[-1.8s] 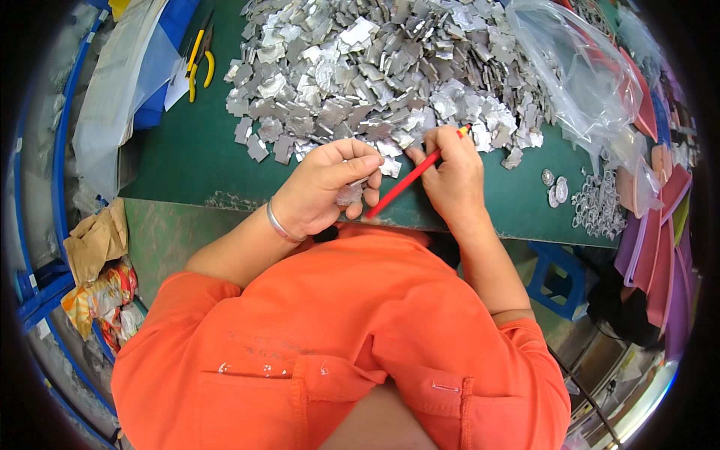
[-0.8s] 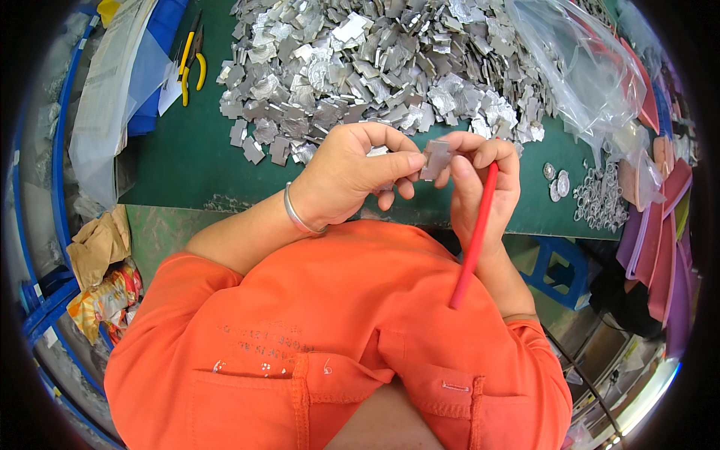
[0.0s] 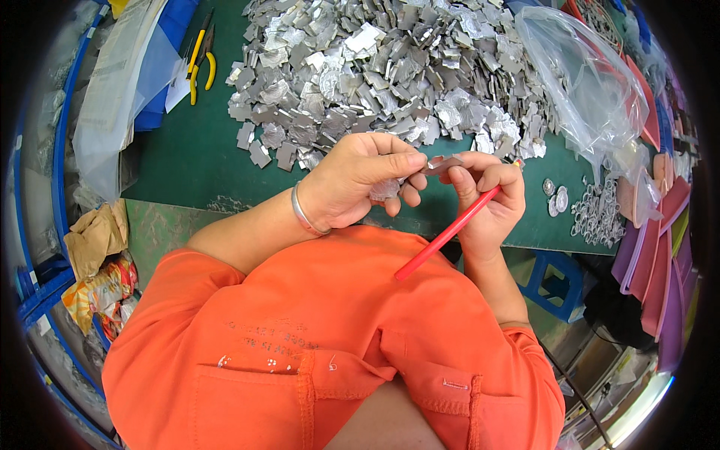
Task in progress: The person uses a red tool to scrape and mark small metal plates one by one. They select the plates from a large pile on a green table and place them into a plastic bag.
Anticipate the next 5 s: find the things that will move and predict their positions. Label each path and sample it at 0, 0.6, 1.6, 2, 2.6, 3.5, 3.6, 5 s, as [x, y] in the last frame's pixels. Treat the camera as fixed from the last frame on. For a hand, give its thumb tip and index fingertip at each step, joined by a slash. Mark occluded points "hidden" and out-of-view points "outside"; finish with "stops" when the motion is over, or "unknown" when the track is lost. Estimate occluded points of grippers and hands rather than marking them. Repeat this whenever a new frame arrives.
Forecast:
red tool with yellow tip: [456, 226] [411, 158] [451, 208] [453, 213] [454, 212] [479, 188] [491, 173] [454, 171]
bunch of small metal plates: [386, 187] [351, 162] [385, 172] [383, 167] [381, 169] [386, 169] [383, 156] [386, 162]
small notched metal plate: hidden hidden [434, 155] [435, 157] [437, 160] [432, 144] [440, 127] hidden
left hand: [414, 153]/[420, 164] [366, 120]/[379, 117] [420, 157]/[421, 162] [418, 163]/[417, 157] [411, 150]/[415, 152] [402, 141]/[401, 142] [399, 139]/[399, 140] [416, 141]/[417, 142]
right hand: [452, 173]/[479, 185] [415, 141]/[432, 136] [453, 166]/[465, 185] [442, 170]/[473, 176] [443, 169]/[479, 186] [453, 130]/[484, 134] [461, 114]/[492, 119] [451, 141]/[476, 141]

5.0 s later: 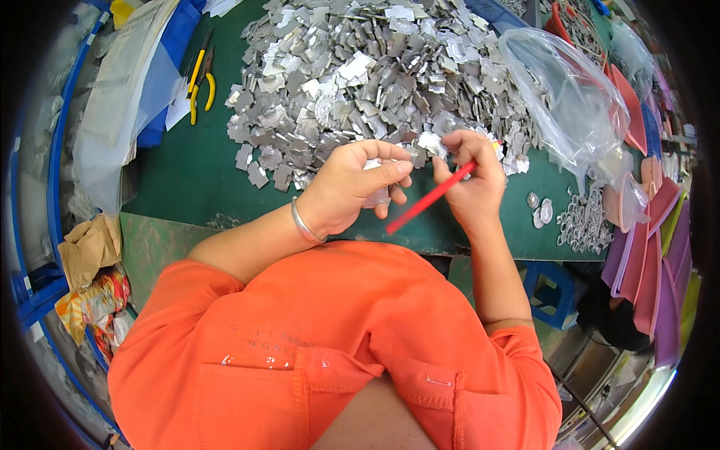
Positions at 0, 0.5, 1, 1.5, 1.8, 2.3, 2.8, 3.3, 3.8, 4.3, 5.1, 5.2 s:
red tool with yellow tip: [440, 190] [445, 232] [457, 238] [452, 198] [446, 162] [456, 165] [449, 232] [446, 231] [461, 225] [444, 236] [408, 170] [406, 163]
bunch of small metal plates: [376, 183] [378, 187] [376, 201] [379, 177] [379, 177] [378, 178] [378, 178] [375, 179] [378, 175] [378, 199] [352, 200] [346, 194]
small notched metal plate: [433, 144] [424, 173] [420, 181] hidden hidden hidden hidden hidden hidden hidden hidden hidden
left hand: [404, 164]/[404, 165] [407, 167]/[409, 169] [402, 166]/[406, 180] [416, 188]/[417, 182] [512, 410]/[531, 378] [484, 416]/[490, 393] [409, 178]/[411, 170] [408, 185]/[407, 181] [407, 183]/[403, 171] [405, 161]/[408, 176] [382, 165]/[388, 174] [375, 160]/[380, 166]
right hand: [437, 161]/[460, 162] [434, 187]/[465, 190] [435, 189]/[466, 188] [454, 169]/[471, 173] [456, 145]/[469, 141] [459, 147]/[479, 150] [441, 186]/[470, 193] [437, 186]/[464, 202] [451, 175]/[476, 181] [434, 191]/[469, 206] [412, 139]/[421, 129] [406, 138]/[418, 128]

